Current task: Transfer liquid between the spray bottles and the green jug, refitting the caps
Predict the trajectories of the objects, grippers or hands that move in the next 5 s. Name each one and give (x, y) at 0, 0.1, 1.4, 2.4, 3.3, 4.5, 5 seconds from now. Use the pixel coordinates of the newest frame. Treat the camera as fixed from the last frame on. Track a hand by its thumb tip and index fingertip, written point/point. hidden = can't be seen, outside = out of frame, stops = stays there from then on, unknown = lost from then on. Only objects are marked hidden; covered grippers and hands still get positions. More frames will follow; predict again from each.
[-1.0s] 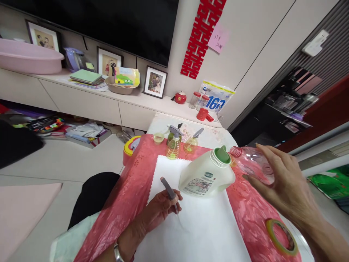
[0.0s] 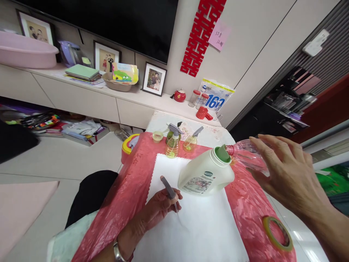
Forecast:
clear pink spray bottle: (249, 156) (249, 155) (251, 150) (254, 144) (258, 138) (232, 217) (204, 223)
grey spray cap with pink collar: (170, 190) (169, 190) (169, 190) (169, 191) (169, 190) (155, 176) (154, 176)
left hand: (174, 200)/(178, 196) (174, 200)/(178, 196) (174, 200)/(179, 196) (174, 201)/(178, 197) (174, 201)/(178, 197) (160, 181)/(164, 177) (160, 185)/(163, 177)
right hand: (258, 160)/(253, 141) (260, 160)/(254, 141) (262, 156)/(251, 140) (264, 150)/(251, 135) (269, 145)/(254, 130) (228, 228)/(232, 197) (200, 231)/(205, 205)

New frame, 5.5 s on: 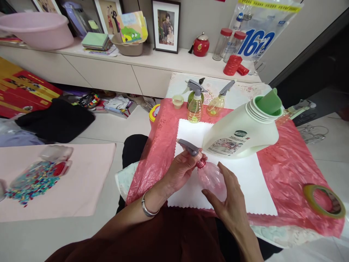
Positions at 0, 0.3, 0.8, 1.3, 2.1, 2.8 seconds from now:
clear pink spray bottle: (212, 179) (213, 181) (208, 184) (210, 185) (210, 185) (211, 199)
grey spray cap with pink collar: (190, 148) (192, 149) (190, 150) (193, 152) (195, 153) (202, 156)
left hand: (198, 158)/(202, 153) (200, 159)/(204, 155) (200, 160)/(202, 153) (200, 162)/(204, 158) (201, 165)/(206, 161) (205, 168)/(211, 170)
right hand: (207, 187)/(220, 164) (207, 189)/(219, 167) (204, 190)/(216, 168) (207, 190)/(218, 169) (207, 188)/(218, 168) (224, 186)/(205, 184)

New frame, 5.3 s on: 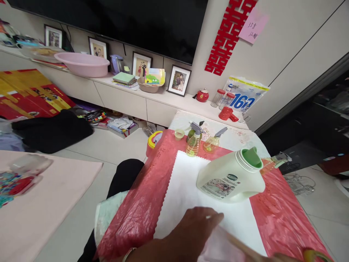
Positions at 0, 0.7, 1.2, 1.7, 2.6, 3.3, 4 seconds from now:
clear pink spray bottle: hidden hidden (212, 153) (210, 152) (212, 152) (216, 153) (219, 151)
grey spray cap with pink collar: hidden (261, 146) (224, 144) (220, 141) (220, 140) (226, 141) (224, 141)
left hand: (212, 247)/(218, 217) (181, 201)/(192, 192) (182, 200)/(193, 193) (182, 201)/(193, 193) (182, 201)/(193, 193) (181, 201)/(193, 193) (183, 196)/(192, 192)

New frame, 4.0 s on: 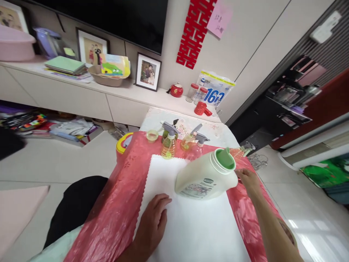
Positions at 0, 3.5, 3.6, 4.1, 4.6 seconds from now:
ribbed yellow spray bottle: (236, 154) (182, 242) hidden hidden hidden
grey spray cap with pale green collar: (248, 148) (191, 195) (185, 190) (166, 176) (161, 181)
left hand: (161, 210)/(171, 202) (198, 252)/(197, 221) unknown

